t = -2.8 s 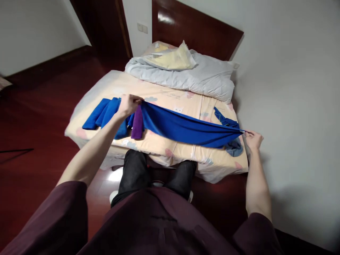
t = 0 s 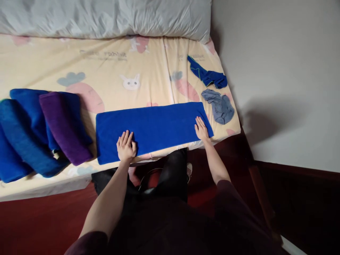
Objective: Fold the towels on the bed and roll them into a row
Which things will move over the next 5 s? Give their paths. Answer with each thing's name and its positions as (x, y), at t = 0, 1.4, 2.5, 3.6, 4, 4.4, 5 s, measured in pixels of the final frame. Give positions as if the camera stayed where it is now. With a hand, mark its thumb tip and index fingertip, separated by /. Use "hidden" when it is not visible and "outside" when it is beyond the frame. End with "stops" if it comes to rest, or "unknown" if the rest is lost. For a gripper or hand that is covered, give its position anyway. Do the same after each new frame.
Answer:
left hand: (134, 142)/(133, 132) (112, 142)/(115, 133) (113, 121)/(105, 112) (113, 121)/(104, 112) (114, 121)/(104, 111) (112, 120)/(104, 111) (117, 164)/(109, 153)
right hand: (196, 125)/(195, 118) (198, 124)/(199, 116) (198, 124)/(199, 116) (166, 115)/(165, 107) (196, 109)/(198, 101) (200, 119)/(202, 111) (209, 136)/(210, 129)

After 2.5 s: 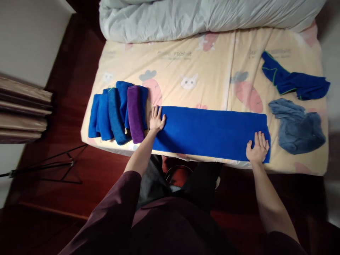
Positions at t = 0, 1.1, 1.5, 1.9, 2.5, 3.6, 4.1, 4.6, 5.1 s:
blue towel: (206, 132) (197, 132) (199, 131) (201, 132) stops
left hand: (165, 115)/(161, 107) (165, 116)/(161, 106) (166, 116)/(161, 106) (165, 115)/(161, 106) (158, 154)/(155, 142) (154, 162)/(152, 148) (159, 148)/(157, 147) (205, 127)/(208, 122) (210, 112)/(212, 110)
right hand: (250, 141)/(255, 132) (213, 122)/(214, 112) (253, 121)/(259, 112) (256, 136)/(262, 127) (262, 161)/(267, 152) (201, 160)/(202, 158) (203, 153)/(202, 154) (205, 157)/(202, 154) (205, 156)/(203, 152)

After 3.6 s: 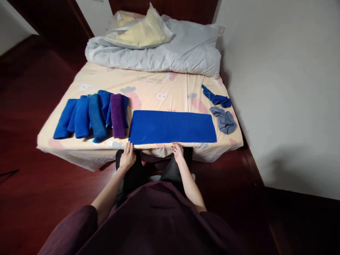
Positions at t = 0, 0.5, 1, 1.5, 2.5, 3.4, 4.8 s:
blue towel: (173, 127) (174, 127) (173, 128) (173, 128) (176, 128) (177, 124) (158, 127)
left hand: (135, 155)/(132, 142) (139, 142)/(137, 143) (176, 124)/(177, 121) (178, 114)/(179, 113) (177, 108)/(179, 106) (166, 86)/(168, 87) (122, 94)/(121, 91)
right hand: (175, 143)/(176, 143) (176, 141)/(176, 142) (178, 143)/(176, 142) (178, 142)/(176, 141) (180, 147)/(178, 147) (208, 129)/(204, 132) (188, 103)/(191, 102)

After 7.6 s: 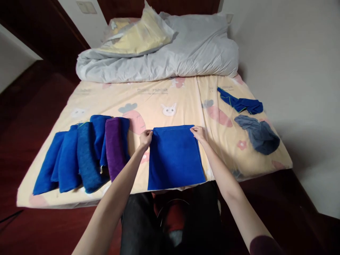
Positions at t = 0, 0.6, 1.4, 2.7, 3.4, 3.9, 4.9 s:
blue towel: (175, 157) (176, 155) (173, 148) (174, 147) (174, 147) (174, 147) (172, 152)
left hand: (152, 132)/(152, 131) (155, 128)/(155, 128) (151, 124)/(152, 124) (162, 170)/(158, 158) (154, 211)/(155, 200) (153, 183)/(150, 175) (148, 182)/(144, 183)
right hand: (189, 129)/(190, 130) (194, 126)/(194, 126) (192, 121)/(191, 122) (184, 160)/(187, 148) (204, 205)/(202, 195) (198, 179)/(199, 171) (199, 178)/(202, 175)

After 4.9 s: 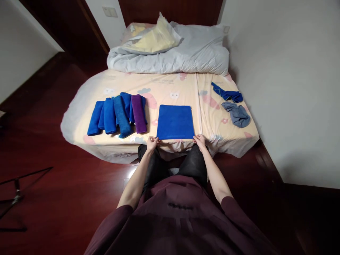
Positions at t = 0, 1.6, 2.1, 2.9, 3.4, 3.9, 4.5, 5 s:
left hand: (159, 136)/(156, 138) (158, 132)/(158, 133) (157, 132)/(157, 134) (157, 132)/(156, 134) (158, 132)/(156, 134) (158, 133)/(155, 133) (160, 137)/(162, 133) (160, 136)/(163, 132)
right hand: (193, 136)/(195, 136) (192, 133)/(194, 136) (191, 131)/(193, 135) (191, 131)/(194, 135) (191, 132)/(193, 134) (192, 134)/(193, 133) (192, 139)/(187, 134) (192, 137)/(187, 132)

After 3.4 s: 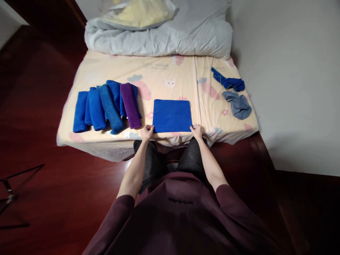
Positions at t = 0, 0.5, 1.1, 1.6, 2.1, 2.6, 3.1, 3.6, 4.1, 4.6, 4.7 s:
left hand: (154, 126)/(152, 128) (154, 127)/(151, 127) (157, 131)/(159, 127) (156, 130)/(160, 126) (154, 133)/(157, 129) (155, 127)/(154, 128) (154, 128)/(154, 130) (155, 129)/(153, 130) (155, 130)/(154, 128) (156, 133)/(161, 127) (155, 133)/(161, 126)

